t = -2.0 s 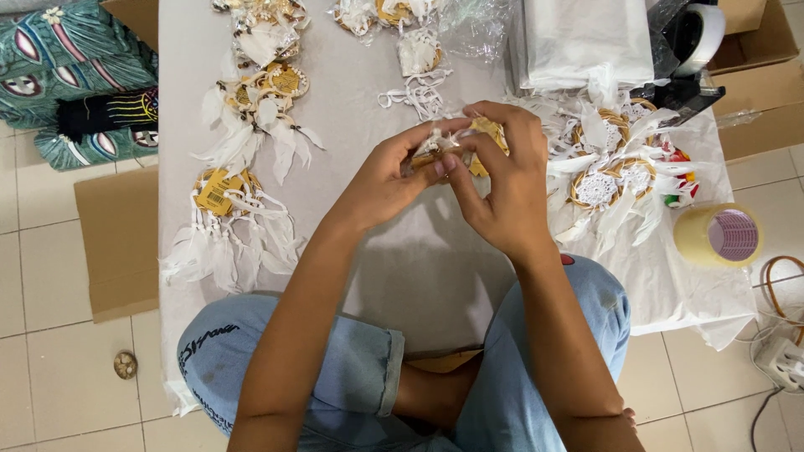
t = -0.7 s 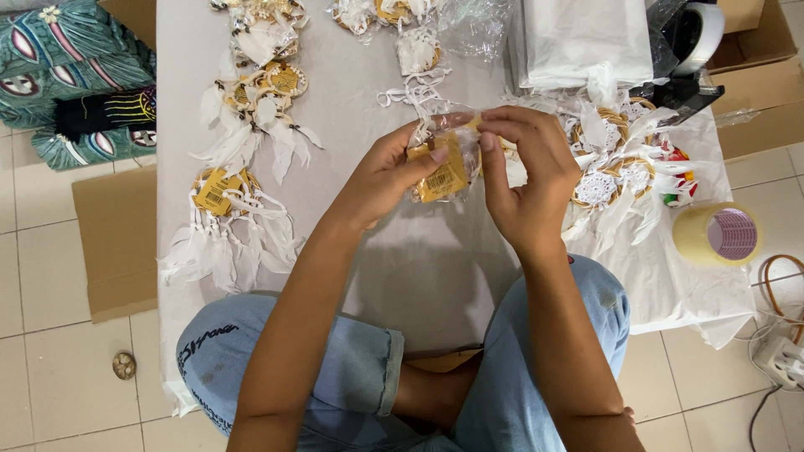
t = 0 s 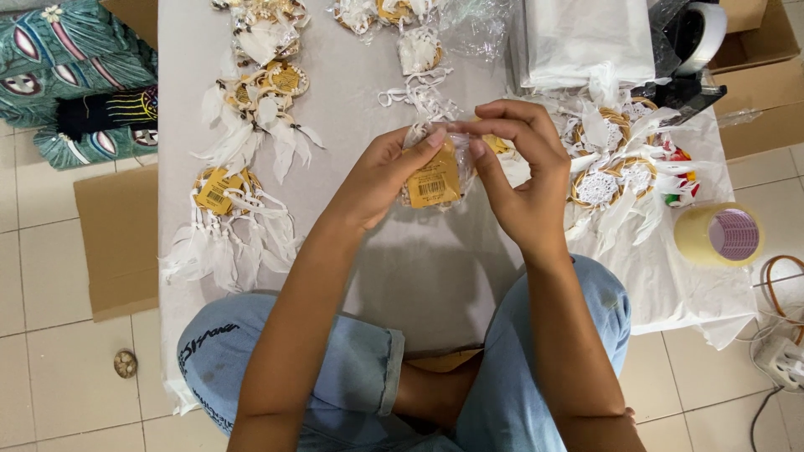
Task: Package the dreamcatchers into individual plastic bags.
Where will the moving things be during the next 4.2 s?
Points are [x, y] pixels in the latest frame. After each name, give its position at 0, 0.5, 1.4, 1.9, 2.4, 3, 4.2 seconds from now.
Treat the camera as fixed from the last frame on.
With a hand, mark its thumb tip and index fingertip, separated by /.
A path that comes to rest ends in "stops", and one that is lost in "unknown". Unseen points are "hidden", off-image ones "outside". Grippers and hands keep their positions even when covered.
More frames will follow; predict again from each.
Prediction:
dreamcatcher in clear plastic bag: [436, 173] [435, 186] [434, 184] [434, 183] [429, 172] [433, 176] [438, 193]
left hand: [442, 135]/[456, 146] [442, 148]/[462, 172] [438, 139]/[466, 150] [435, 131]/[466, 138] [428, 128]/[451, 140] [431, 131]/[456, 143] [449, 155]/[462, 174]
right hand: [476, 134]/[467, 124] [450, 159]/[462, 160] [464, 139]/[468, 125] [494, 128]/[489, 124] [464, 140]/[472, 121] [474, 145]/[480, 140] [497, 136]/[495, 118]

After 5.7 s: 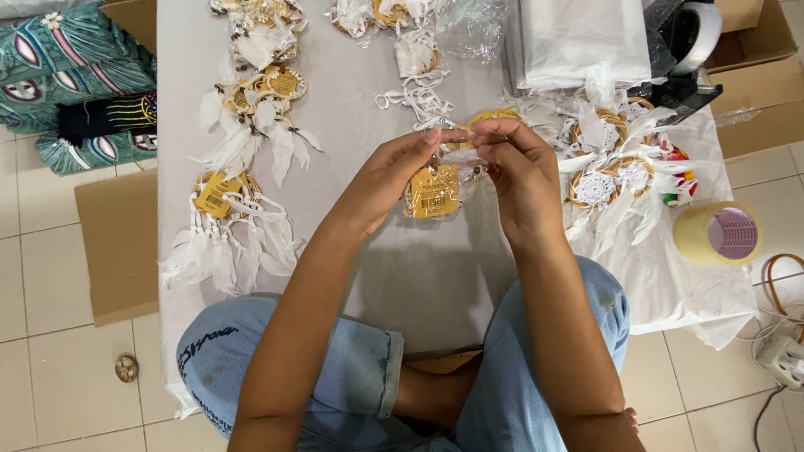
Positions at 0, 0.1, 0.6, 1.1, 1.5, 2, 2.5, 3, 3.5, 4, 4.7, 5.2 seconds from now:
dreamcatcher in clear plastic bag: [436, 185] [434, 184] [439, 184] [436, 175] [426, 173] [428, 170] [432, 171] [438, 173] [439, 173] [439, 167] [437, 153] [447, 133]
left hand: [446, 139]/[474, 133] [439, 135]/[465, 126] [442, 149]/[455, 124] [431, 154]/[443, 118] [407, 134]/[408, 132] [400, 126]/[404, 129] [385, 124]/[402, 129] [416, 158]/[407, 137] [430, 167]/[414, 137] [432, 161]/[415, 119] [432, 147]/[433, 121] [415, 130]/[399, 109]
right hand: [479, 152]/[472, 129] [478, 149]/[473, 126] [465, 146]/[475, 133] [477, 143]/[476, 135] [465, 158]/[461, 156] [467, 156]/[458, 156] [470, 157]/[464, 158] [477, 158]/[471, 157] [504, 141]/[487, 154] [470, 143]/[488, 136] [463, 144]/[478, 119] [480, 136]/[492, 120]

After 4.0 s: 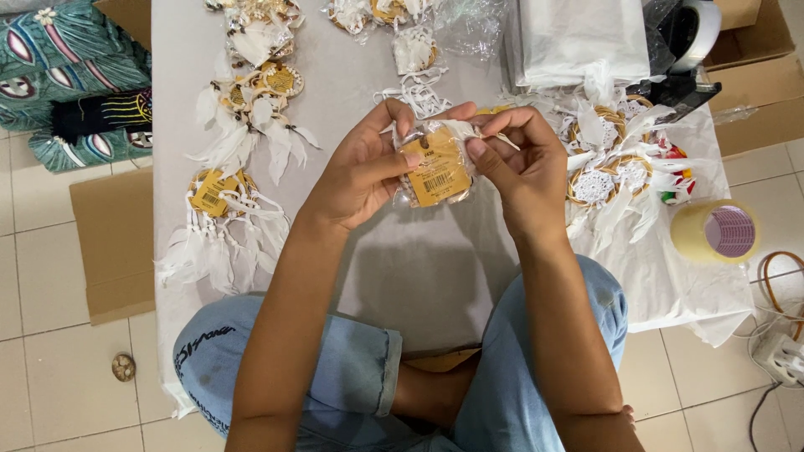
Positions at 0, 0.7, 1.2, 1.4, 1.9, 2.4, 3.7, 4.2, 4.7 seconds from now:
dreamcatcher in clear plastic bag: [436, 163] [434, 149] [444, 129] [425, 119] [436, 139] [447, 169] [457, 169] [441, 156] [447, 146]
left hand: [429, 157]/[412, 115] [429, 143]/[430, 117] [412, 126]/[396, 106] [400, 108]/[426, 121] [419, 143]/[433, 128] [437, 164]/[451, 157] [439, 156]/[436, 144] [416, 120]/[408, 122] [377, 96]/[395, 110]
right hand: [468, 140]/[485, 132] [460, 141]/[475, 116] [477, 132]/[489, 116] [434, 163]/[419, 149] [487, 124]/[486, 103] [452, 145]/[465, 129] [475, 134]/[481, 137] [469, 133]/[478, 135] [481, 128]/[486, 131]

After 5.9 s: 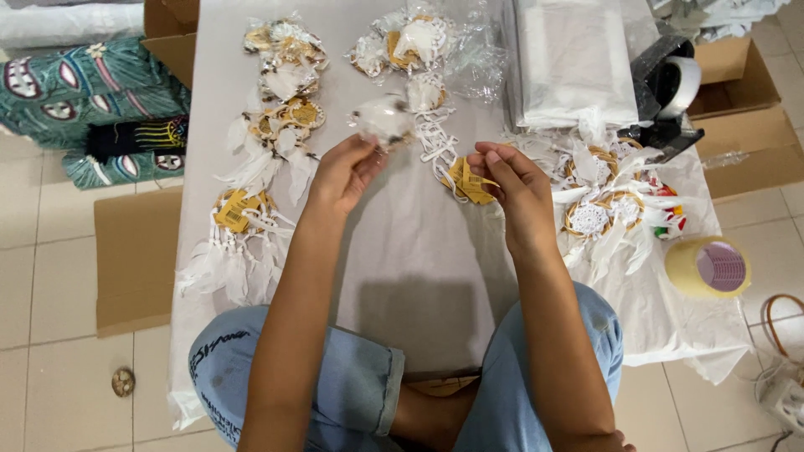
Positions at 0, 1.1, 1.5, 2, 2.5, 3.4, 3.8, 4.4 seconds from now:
dreamcatcher in clear plastic bag: [383, 122] [335, 72] stops
beaded feather dreamcatcher with yellow tag: [285, 121] [285, 121] [271, 117] [296, 129] [406, 168] [423, 183] [423, 195] [433, 206]
small beaded dreamcatcher with white feathers: hidden hidden hidden hidden [392, 184] [411, 247] stops
left hand: [374, 138]/[372, 134] [258, 154]/[267, 144] [311, 159]/[311, 144] [318, 134]/[306, 136] [387, 151]/[385, 148] [403, 161]/[410, 143] [425, 190]/[431, 160] [443, 198]/[447, 188]
right hand: [488, 154]/[478, 147] [472, 161]/[462, 151] [456, 163]/[447, 154] [450, 172]/[442, 163] [447, 184]/[452, 156] [445, 177]/[444, 182] [438, 180]/[439, 175] [444, 177]/[448, 172]

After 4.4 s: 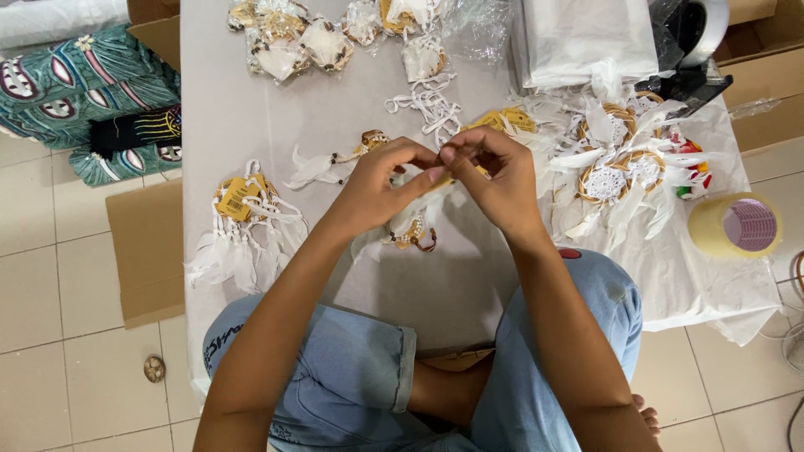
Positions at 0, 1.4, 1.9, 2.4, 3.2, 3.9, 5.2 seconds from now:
beaded feather dreamcatcher with yellow tag: [430, 185] [448, 214] [446, 210] [454, 203] [439, 195] [446, 206] [423, 185]
left hand: [441, 174]/[445, 164] [462, 208]/[466, 193] [463, 194]/[468, 194] [456, 181]/[464, 166] [455, 182]/[455, 170] [458, 191]/[465, 178] [428, 173]/[420, 156]
right hand: [442, 152]/[446, 146] [477, 129]/[489, 140] [480, 127]/[492, 141] [477, 128]/[486, 143] [465, 142]/[474, 141] [475, 134]/[483, 138] [459, 135]/[450, 131]

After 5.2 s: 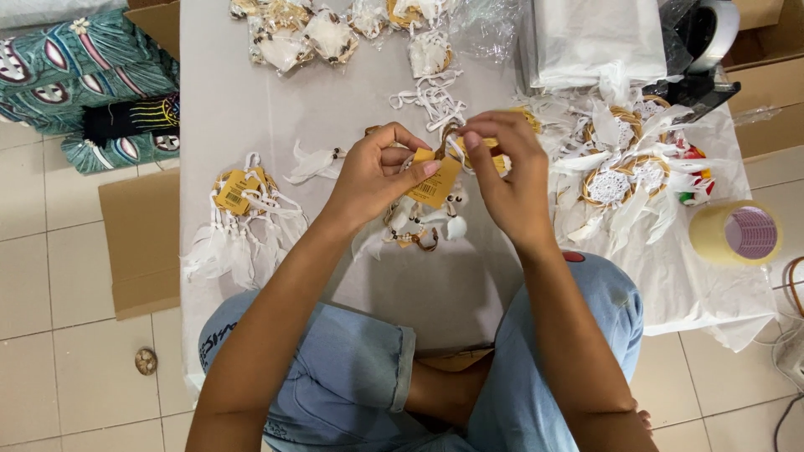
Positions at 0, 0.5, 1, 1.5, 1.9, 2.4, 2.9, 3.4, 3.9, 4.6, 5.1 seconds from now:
beaded feather dreamcatcher with yellow tag: [431, 182] [430, 187] [439, 157] [404, 190] [406, 204] [407, 215] [416, 208] [426, 199] [432, 191] stops
left hand: [436, 170]/[428, 152] [438, 175]/[418, 137] [381, 128]/[402, 156] [400, 119]/[442, 130] [400, 128]/[422, 122] [405, 133]/[426, 136] [420, 147]/[436, 157] [432, 152]/[448, 177] [412, 130]/[460, 175] [454, 203]/[459, 191] [452, 205]/[452, 199]
right hand: [470, 133]/[461, 128] [441, 167]/[434, 150] [462, 148]/[455, 138] [426, 192]/[414, 200] [426, 204]/[422, 205] [429, 211]/[424, 201] [429, 197]/[424, 180] [441, 181]/[437, 167] [449, 167]/[445, 156] [445, 167]/[450, 143] [436, 182]/[427, 154]

